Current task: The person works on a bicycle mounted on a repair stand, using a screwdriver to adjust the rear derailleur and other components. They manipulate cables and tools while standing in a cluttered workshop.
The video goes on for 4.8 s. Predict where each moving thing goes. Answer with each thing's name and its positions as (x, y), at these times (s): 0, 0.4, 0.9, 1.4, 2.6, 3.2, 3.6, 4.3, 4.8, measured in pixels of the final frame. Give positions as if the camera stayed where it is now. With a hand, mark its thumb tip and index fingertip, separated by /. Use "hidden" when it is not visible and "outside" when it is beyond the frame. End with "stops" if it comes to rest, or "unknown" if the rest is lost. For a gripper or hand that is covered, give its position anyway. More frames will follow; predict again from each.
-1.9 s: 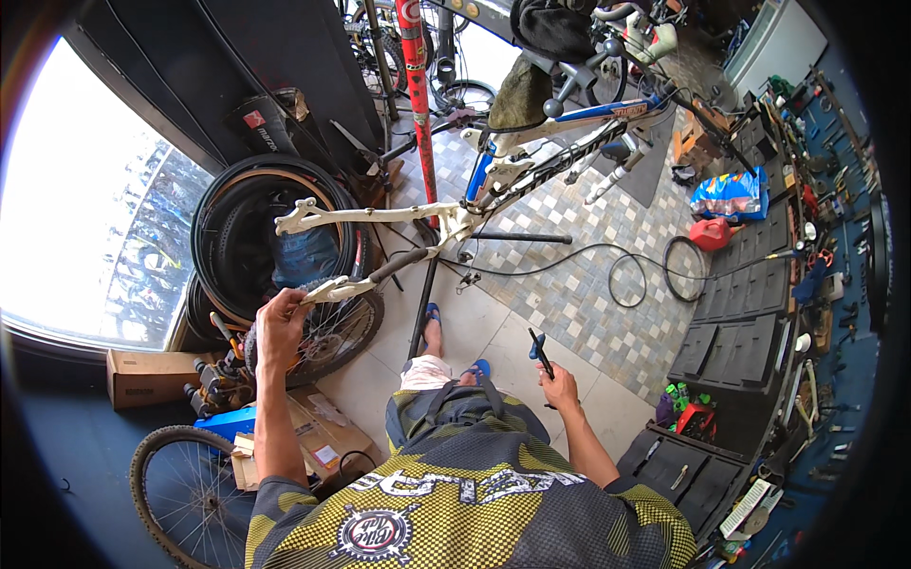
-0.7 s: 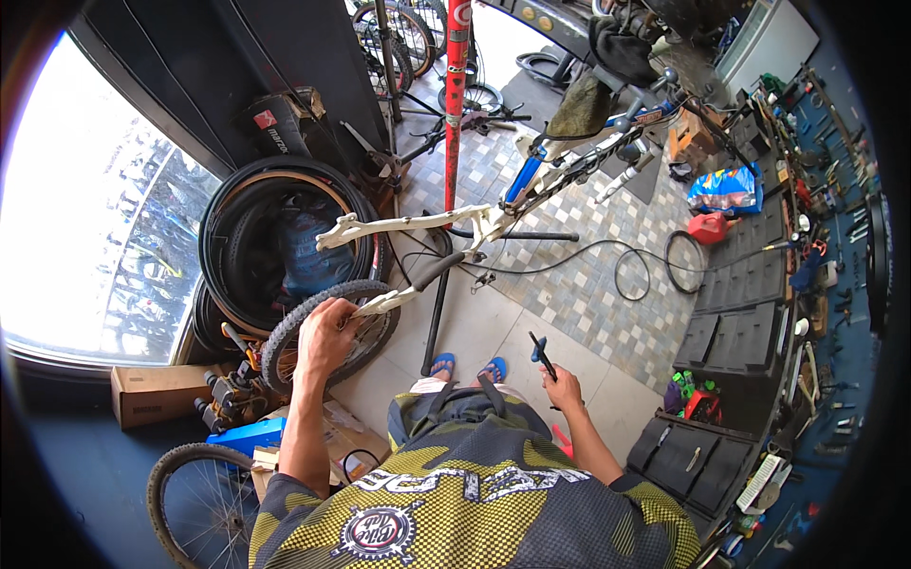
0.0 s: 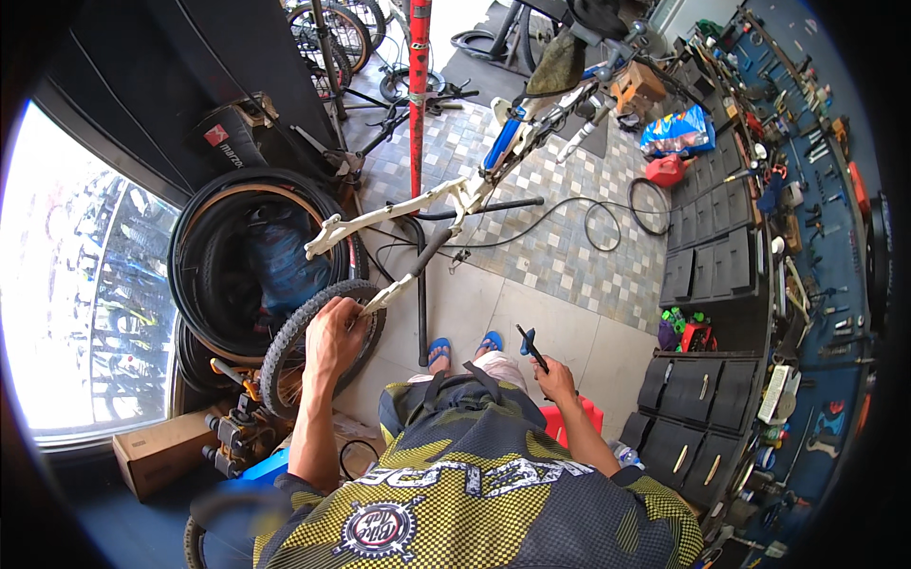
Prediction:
blue and black pliers: (532, 350) (530, 364) (541, 363) (585, 374) (752, 448) (748, 438) (743, 436) hidden hidden
thin metal hex key: hidden hidden hidden hidden (780, 408) (769, 408) (764, 409) (792, 348) (737, 275)
left hand: (365, 321)/(358, 317) (361, 328)/(354, 325) (357, 332)/(353, 326) (517, 222)/(513, 227) (760, 358)/(759, 355) (758, 413)/(756, 409) (753, 412)/(752, 410) (786, 353)/(781, 347) (730, 293)/(724, 289)
right hand: (537, 366)/(535, 361) (533, 381)/(530, 374) (543, 380)/(541, 375) (583, 383)/(581, 380) (749, 446)/(743, 450) (741, 447)/(742, 449) (738, 443)/(741, 442) (743, 442)/(742, 444) (735, 287)/(726, 278)

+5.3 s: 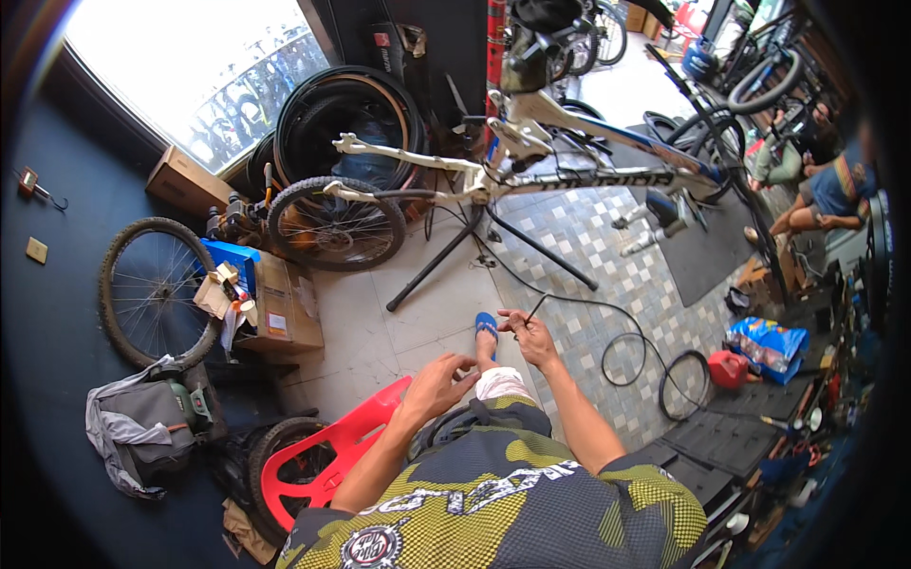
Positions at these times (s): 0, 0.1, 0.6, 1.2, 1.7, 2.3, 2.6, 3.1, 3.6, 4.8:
thin metal hex key: (534, 310) (510, 288) (494, 231) (459, 251) (392, 270) (364, 226) (380, 235) (388, 237) (348, 235) (336, 251)
bicycle derailleur: (484, 262) (484, 262) (484, 262) (452, 280) (341, 243) (358, 282) (341, 259) (343, 260) (349, 250) (360, 250)
left hand: (478, 378)/(472, 365) (460, 362)/(451, 350) (395, 333)/(388, 327) (361, 276)/(365, 272) (333, 239)/(324, 242) (340, 277)/(343, 273) (320, 249)/(331, 242) (314, 251)/(330, 235) (313, 231)/(330, 221) (326, 236)/(344, 223)
right hand: (512, 312)/(497, 315) (497, 292)/(491, 295) (486, 237)/(498, 221) (447, 253)/(455, 252) (387, 267)/(386, 269) (363, 225)/(362, 226) (378, 232)/(393, 230) (388, 235)/(392, 239) (351, 234)/(354, 237) (334, 270)/(341, 273)

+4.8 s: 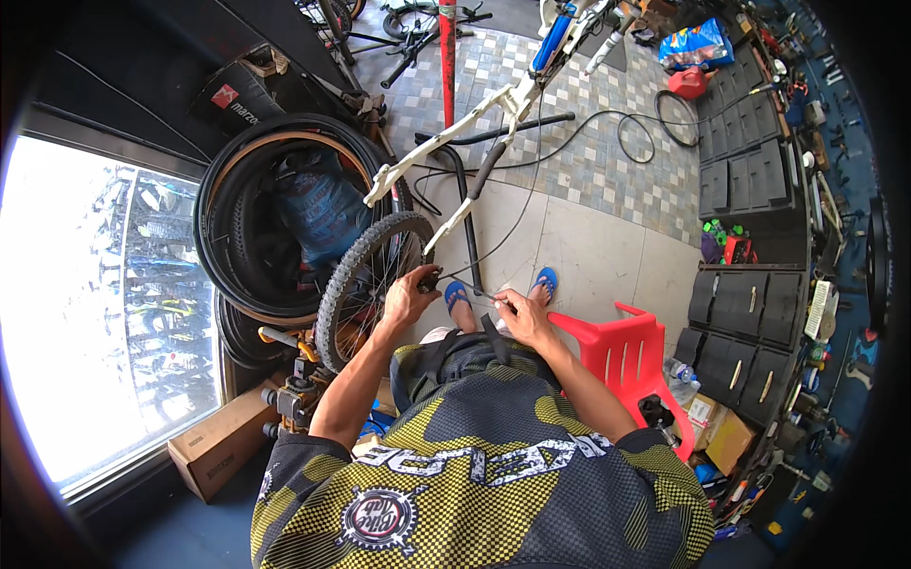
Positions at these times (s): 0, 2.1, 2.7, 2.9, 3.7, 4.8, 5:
thin metal hex key: (478, 290) (518, 298) (632, 307) (675, 297) (797, 370) hidden hidden
bicycle derailleur: (428, 280) (460, 297) (500, 282) (561, 262) (670, 183) (700, 168) (700, 176)
left hand: (438, 297)/(434, 267) (479, 307)/(471, 272) (511, 266)/(510, 267) (571, 236)/(574, 246) (673, 164)/(661, 174) (721, 168)/(700, 151) (722, 161)/(703, 140)
right hand: (498, 305)/(500, 300) (537, 314)/(537, 307) (631, 325)/(630, 325) (673, 315)/(670, 315) (791, 377)/(794, 378) (786, 384)/(789, 385) (792, 389)/(793, 387)

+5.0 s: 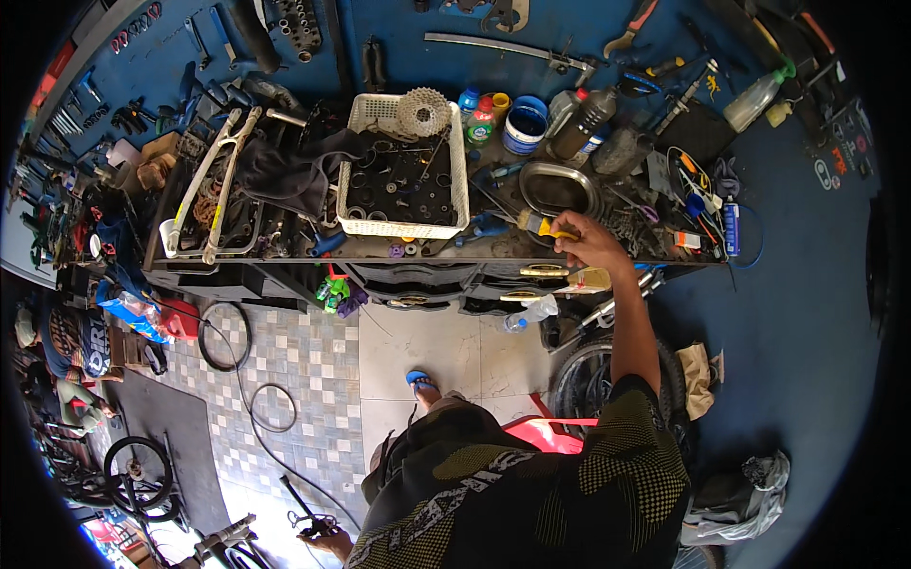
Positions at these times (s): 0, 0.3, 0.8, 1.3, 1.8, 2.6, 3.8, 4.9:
bicycle derailleur: (320, 528) (324, 528) (320, 530) (316, 544) (326, 549) outside outside outside
yellow-handled paintbrush: (542, 226) (549, 243) (583, 223) (600, 186) (612, 178) (369, 427) outside outside
left hand: (284, 502)/(272, 505) (290, 506)/(275, 511) (309, 495)/(291, 501) (320, 524)/(293, 529) (316, 545)/(308, 540) outside/(345, 564) outside outside
right hand: (559, 247)/(555, 232) (551, 248)/(546, 239) (567, 218)/(570, 220) (588, 181)/(611, 194) (609, 160)/(616, 166) (357, 438)/(353, 428) outside outside

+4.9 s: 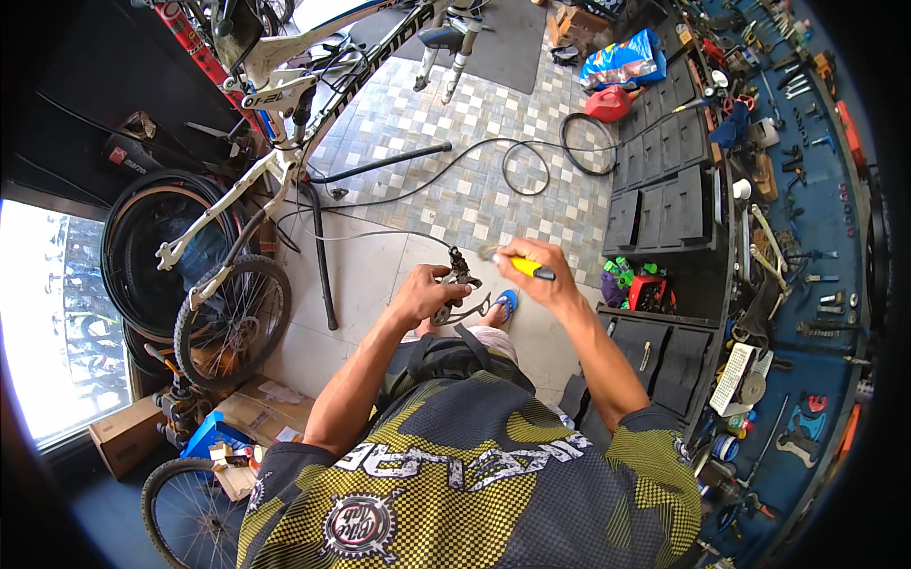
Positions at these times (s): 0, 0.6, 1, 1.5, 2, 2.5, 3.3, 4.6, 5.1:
bicycle derailleur: (457, 280) (459, 268) (457, 268) (463, 259) (461, 251) (455, 240) (439, 238) (464, 237) (458, 265)
yellow-handled paintbrush: (521, 265) (496, 288) (529, 265) (498, 280) (504, 260) (536, 253) (474, 246) (565, 262) (489, 233)
left hand: (467, 288)/(459, 288) (468, 282)/(451, 266) (462, 283)/(452, 258) (464, 278)/(449, 246) (461, 272)/(446, 243) (453, 262)/(444, 224) (433, 252)/(427, 234) (477, 242)/(467, 254) (469, 259)/(454, 272)
right hand: (492, 266)/(494, 258) (484, 277)/(487, 266) (496, 267)/(500, 259) (481, 275)/(492, 271) (484, 255)/(499, 260) (516, 253)/(512, 234) (457, 245)/(472, 249) (541, 253)/(539, 252) (470, 228)/(475, 229)

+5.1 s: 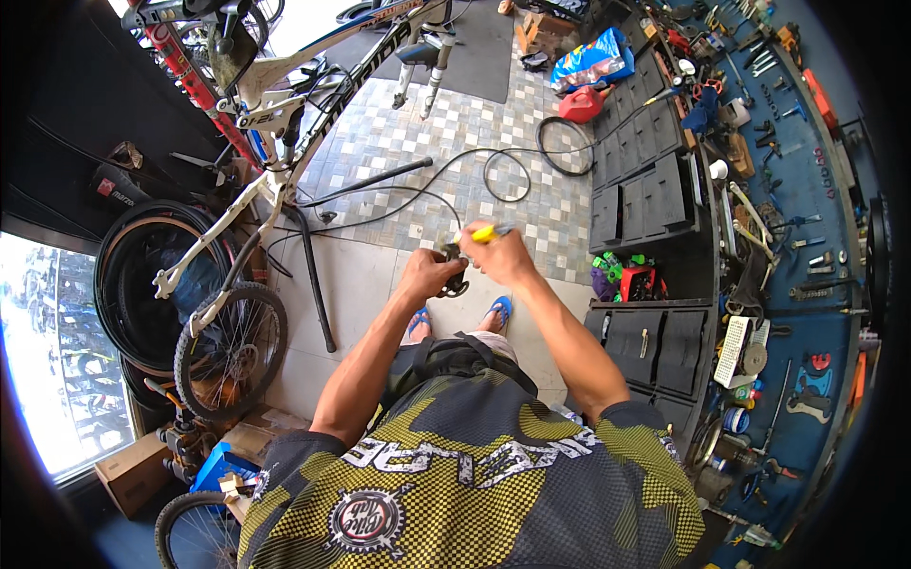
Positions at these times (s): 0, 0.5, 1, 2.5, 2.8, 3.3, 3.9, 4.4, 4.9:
bicycle derailleur: (454, 270) (454, 263) (453, 259) (454, 254) (464, 262) (466, 271) (458, 254) (456, 260) (474, 252)
yellow-handled paintbrush: (483, 235) (493, 247) (495, 254) (523, 252) (499, 260) (494, 269) (486, 260) (484, 271) (546, 266)
left hand: (464, 263)/(451, 278) (464, 272)/(447, 280) (465, 272)/(443, 281) (461, 259)/(443, 271) (473, 262)/(457, 281) (476, 267)/(455, 284) (464, 268)/(443, 268) (464, 271)/(443, 274) (470, 244)/(476, 262)
right hand: (464, 231)/(468, 232) (471, 246)/(474, 247) (476, 253)/(479, 250) (505, 245)/(508, 247) (484, 252)/(486, 246) (482, 265)/(486, 259) (482, 264)/(481, 249) (486, 276)/(480, 262) (530, 264)/(527, 253)

